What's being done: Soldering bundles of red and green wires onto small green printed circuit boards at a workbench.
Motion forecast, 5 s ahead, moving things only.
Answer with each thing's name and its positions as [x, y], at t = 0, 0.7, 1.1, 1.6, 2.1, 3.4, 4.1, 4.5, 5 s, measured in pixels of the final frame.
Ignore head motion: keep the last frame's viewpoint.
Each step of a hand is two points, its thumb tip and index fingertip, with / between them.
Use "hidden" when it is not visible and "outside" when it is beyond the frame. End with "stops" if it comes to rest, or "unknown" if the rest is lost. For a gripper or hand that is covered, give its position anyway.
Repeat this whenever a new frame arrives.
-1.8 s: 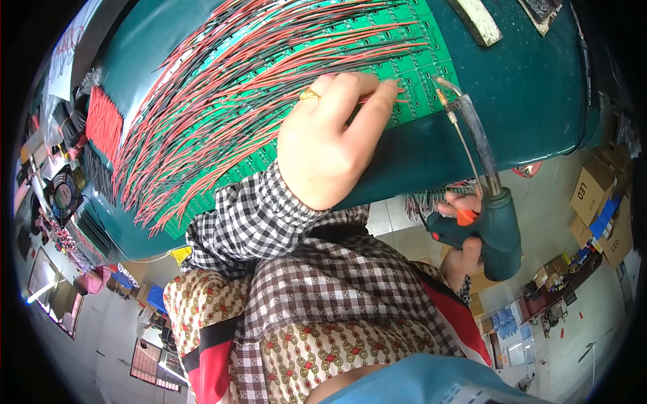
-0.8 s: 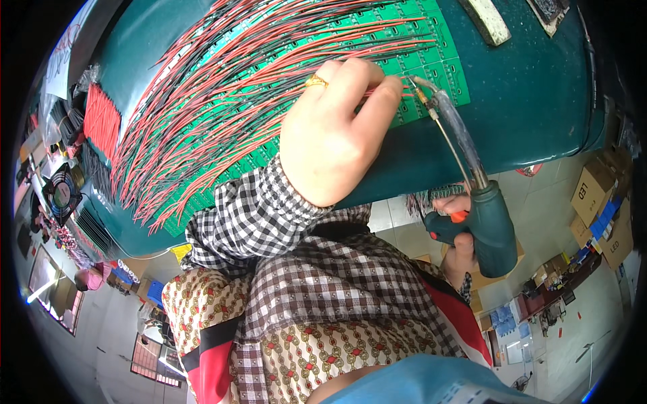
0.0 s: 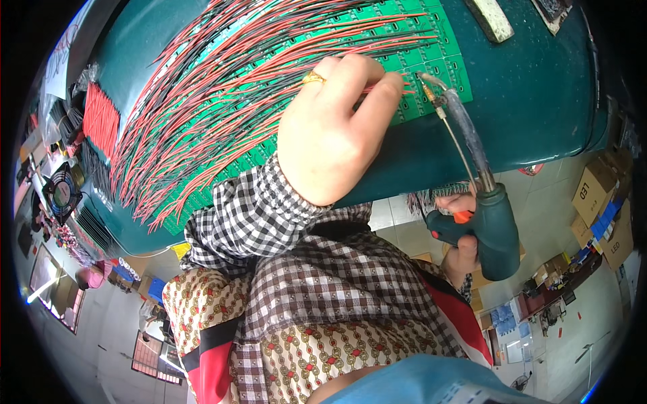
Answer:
dark green soldering gun: [491, 204] [492, 204] [496, 203] [508, 213] [501, 211] [489, 202] [497, 207] [493, 204] [507, 205]
small bunch of red wires: [368, 90] [367, 90] [365, 91] [370, 95] [381, 97] [378, 94] [377, 94] [377, 94] [387, 83]
left hand: [369, 92]/[394, 77] [368, 92]/[396, 77] [370, 92]/[396, 77] [379, 97]/[404, 76] [386, 97]/[414, 82] [383, 102]/[410, 81] [386, 107]/[406, 79] [382, 94]/[410, 78] [384, 97]/[413, 79]
right hand: [471, 243]/[455, 198] [466, 245]/[458, 189] [474, 247]/[465, 185] [490, 240]/[485, 189] [480, 242]/[470, 193] [465, 241]/[459, 189] [476, 245]/[460, 196] [477, 236]/[460, 193] [484, 238]/[475, 184]

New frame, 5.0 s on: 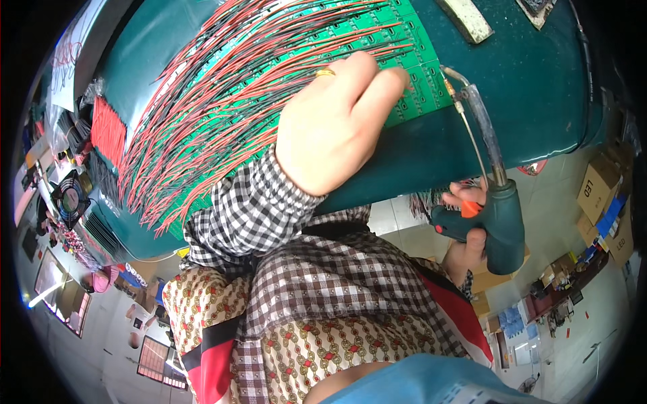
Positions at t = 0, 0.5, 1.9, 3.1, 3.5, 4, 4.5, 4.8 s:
dark green soldering gun: [500, 200] [506, 201] [487, 202] [484, 198] [489, 200] [511, 207] stops
small bunch of red wires: [370, 85] [379, 73] [386, 75] [386, 72] [385, 71] [418, 82] [403, 68] [403, 65]
left hand: [368, 100]/[394, 79] [367, 78]/[392, 57] [378, 85]/[367, 77] [386, 82]/[379, 75] [384, 81]/[377, 74] [394, 85]/[408, 61] [398, 76]/[401, 65] [407, 78]/[406, 62]
right hand: [477, 233]/[468, 181] [485, 231]/[479, 176] [470, 241]/[454, 191] [461, 236]/[459, 177] [469, 239]/[461, 185] [488, 242]/[479, 191] [490, 245]/[486, 185] [485, 243]/[486, 182]

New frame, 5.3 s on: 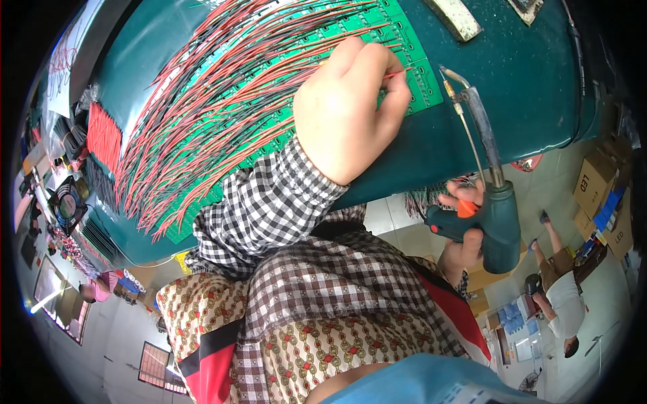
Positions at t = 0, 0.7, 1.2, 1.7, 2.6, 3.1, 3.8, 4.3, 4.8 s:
dark green soldering gun: [498, 201] [488, 193] [485, 191] [493, 195] [513, 200] [525, 194] [559, 177] hidden [624, 192]
small bunch of red wires: [390, 75] [391, 76] hidden hidden [231, 140] [183, 84] [152, 47] hidden hidden
right hand: [479, 235]/[475, 178] [466, 232]/[463, 176] [464, 227]/[460, 175] [472, 231]/[462, 180] [493, 236]/[492, 174] [507, 230]/[506, 169] [560, 198]/[550, 144] unknown

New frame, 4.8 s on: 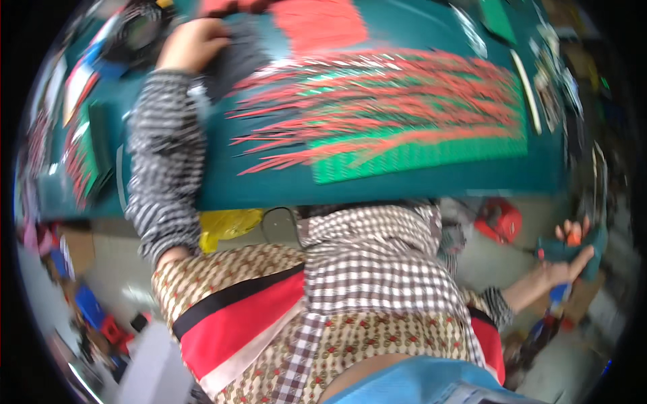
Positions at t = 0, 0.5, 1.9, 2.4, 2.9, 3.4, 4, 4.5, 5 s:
dark green soldering gun: [591, 240] [569, 225] [548, 171] [554, 174] [567, 195] [567, 193] [561, 179] [564, 183] [545, 187]
small bunch of black wires: hidden hidden hidden hidden [237, 34] [206, 34] [177, 100] [190, 108] [305, 145]
left hand: [223, 41]/[223, 30] [226, 34]/[227, 21] [378, 137]/[397, 91] [347, 128]/[372, 98] [231, 39]/[228, 32] [209, 35]/[206, 26] [179, 104]/[171, 90] [175, 122]/[183, 105] [279, 161]/[297, 134]
right hand: [589, 253]/[583, 220] [571, 237]/[561, 205] [558, 194]/[539, 159] [563, 192]/[545, 158] [571, 213]/[557, 176] [569, 210]/[554, 174] [570, 197]/[552, 159] [570, 202]/[551, 163] [549, 216]/[527, 174]

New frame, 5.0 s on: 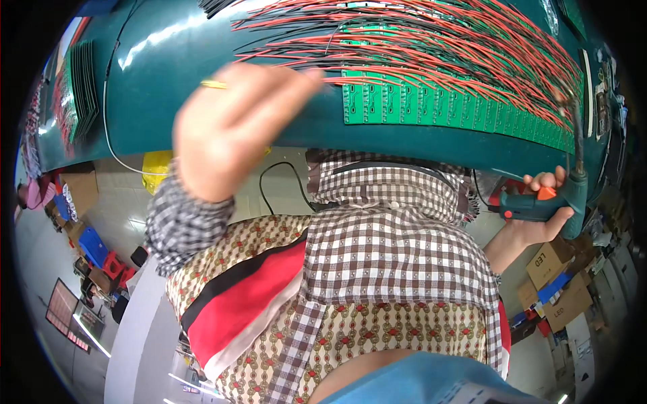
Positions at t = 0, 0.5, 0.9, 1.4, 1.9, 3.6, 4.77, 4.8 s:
dark green soldering gun: [572, 189] [515, 191] [490, 190] [482, 190] [482, 191] [477, 189] [495, 191] [495, 191]
small bunch of black wires: [311, 81] [337, 106] [347, 106] [348, 107] [351, 106] [355, 103] [366, 103] [366, 104]
left hand: [271, 101]/[302, 64] [315, 103]/[337, 89] [316, 105]/[340, 92] [319, 107]/[343, 91] [320, 109]/[346, 94] [318, 105]/[348, 90] [340, 104]/[363, 87] [341, 105]/[363, 88]
right hand: [571, 221]/[556, 167] [501, 226]/[489, 167] [477, 225]/[465, 174] [464, 235]/[458, 183] [461, 238]/[465, 175] [454, 235]/[455, 185] [481, 228]/[473, 172] [482, 229]/[475, 171]

